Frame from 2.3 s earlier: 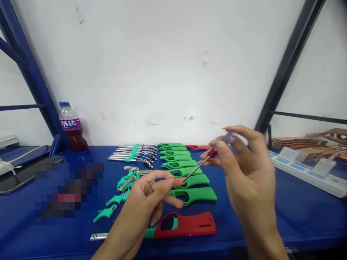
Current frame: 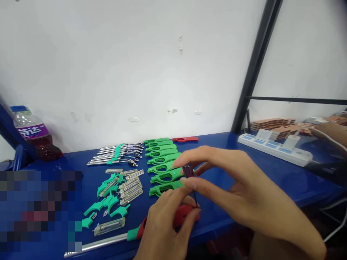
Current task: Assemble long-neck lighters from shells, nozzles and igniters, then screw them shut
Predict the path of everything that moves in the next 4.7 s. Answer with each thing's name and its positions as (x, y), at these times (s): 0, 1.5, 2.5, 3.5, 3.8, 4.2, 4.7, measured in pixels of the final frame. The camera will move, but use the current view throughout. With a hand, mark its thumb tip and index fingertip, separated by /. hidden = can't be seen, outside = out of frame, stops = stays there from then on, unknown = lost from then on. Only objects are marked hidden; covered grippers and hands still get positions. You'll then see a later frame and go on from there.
screwdriver with clear purple handle: (191, 184) (201, 181) (198, 189) (205, 192) (205, 190) (199, 189) (194, 187)
assembled red long-neck lighter: (145, 228) (148, 226) (140, 228) (151, 224) (149, 226) (145, 230) (144, 227)
left hand: (195, 206)/(197, 191) (189, 207)/(199, 191) (178, 223)/(191, 210) (182, 224)/(185, 204) (183, 225)/(191, 210) (181, 224)/(189, 208) (185, 210)/(191, 195)
right hand: (184, 177)/(172, 168) (202, 173)/(194, 168) (191, 183)/(191, 181) (184, 182)/(217, 181) (177, 177)/(223, 174) (176, 168)/(220, 176) (175, 161)/(211, 176)

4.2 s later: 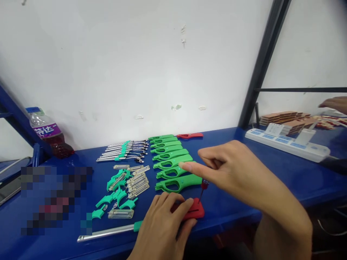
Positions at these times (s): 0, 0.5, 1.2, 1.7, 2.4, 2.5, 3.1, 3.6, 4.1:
left hand: (187, 217)/(195, 203) (190, 204)/(196, 190) (195, 188)/(202, 197) (197, 192)/(203, 198) (195, 192)/(200, 205) (195, 193)/(202, 203) (195, 193)/(200, 196) (193, 190)/(198, 201) (193, 189)/(199, 199)
right hand: (181, 164)/(225, 172) (179, 157)/(217, 172) (192, 168)/(188, 178) (185, 167)/(202, 169) (188, 171)/(185, 178) (188, 174)/(192, 186) (186, 173)/(204, 179) (188, 172)/(203, 179) (190, 172)/(201, 179)

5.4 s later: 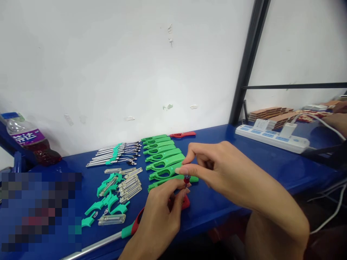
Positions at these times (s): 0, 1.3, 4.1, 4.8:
screwdriver with clear purple handle: (187, 180) (191, 159) hidden hidden
assembled red long-neck lighter: (138, 224) (146, 216) (218, 148) (218, 148)
left hand: (185, 188)/(189, 197) (137, 224)/(146, 204) (86, 181)/(83, 195) (68, 178)/(62, 195)
right hand: (177, 169)/(189, 174) (185, 132)/(185, 149) (211, 129)/(220, 139) unknown

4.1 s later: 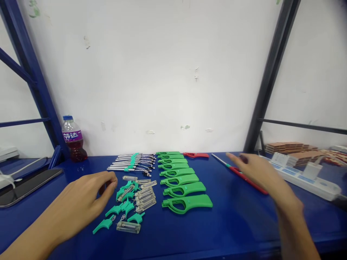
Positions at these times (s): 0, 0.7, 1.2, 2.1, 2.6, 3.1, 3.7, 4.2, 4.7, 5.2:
screwdriver with clear purple handle: hidden hidden hidden hidden hidden (220, 236) (245, 213) (261, 198) (236, 201) (225, 202)
red lighter shell base half: (196, 156) (195, 156) (194, 157) (195, 167) (185, 234) (190, 243) stops
red lighter shell cover half: (196, 155) (195, 155) (194, 155) (194, 164) (184, 227) (191, 214) (220, 182) stops
metal nozzle with green collar and wired igniter: (128, 169) (128, 169) (128, 169) (128, 169) (128, 169) (128, 169) (128, 169) (129, 170) (126, 165) (124, 161)
left hand: (120, 182)/(113, 194) (108, 176)/(100, 189) (86, 172)/(78, 188) unknown

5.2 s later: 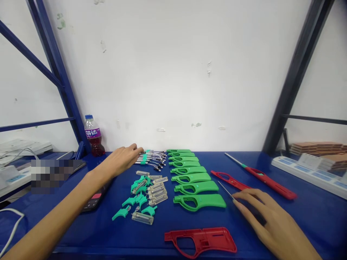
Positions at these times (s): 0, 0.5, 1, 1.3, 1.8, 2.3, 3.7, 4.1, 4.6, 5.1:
metal nozzle with green collar and wired igniter: (137, 157) (148, 212) (154, 237) (152, 237) (155, 237) (158, 232) stops
left hand: (138, 157)/(142, 154) (138, 223)/(153, 203) (155, 242)/(169, 228) (153, 241)/(167, 231) (156, 240)/(170, 237) (156, 234)/(170, 226) (158, 236)/(173, 231) (159, 234)/(173, 232) (157, 233)/(174, 232) (155, 230)/(173, 235)
right hand: (237, 205)/(232, 198) (213, 240)/(206, 223) (213, 237)/(207, 221) stops

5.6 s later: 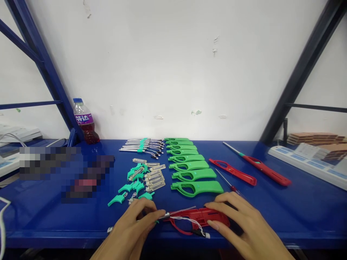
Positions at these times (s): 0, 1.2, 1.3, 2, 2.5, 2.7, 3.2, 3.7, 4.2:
left hand: (155, 222)/(169, 216) (157, 224)/(172, 220) (157, 223)/(173, 219) (155, 222)/(171, 219) (154, 214)/(165, 215) (151, 216)/(166, 219) (149, 216)/(165, 216) (154, 218)/(166, 215) (153, 220)/(165, 220)
right hand: (210, 220)/(204, 207) (210, 219)/(204, 207) (210, 219)/(204, 207) (210, 218)/(204, 207) (181, 234)/(175, 211) (169, 236)/(162, 212) (173, 227)/(164, 213) (174, 227)/(165, 214) (175, 227)/(164, 217)

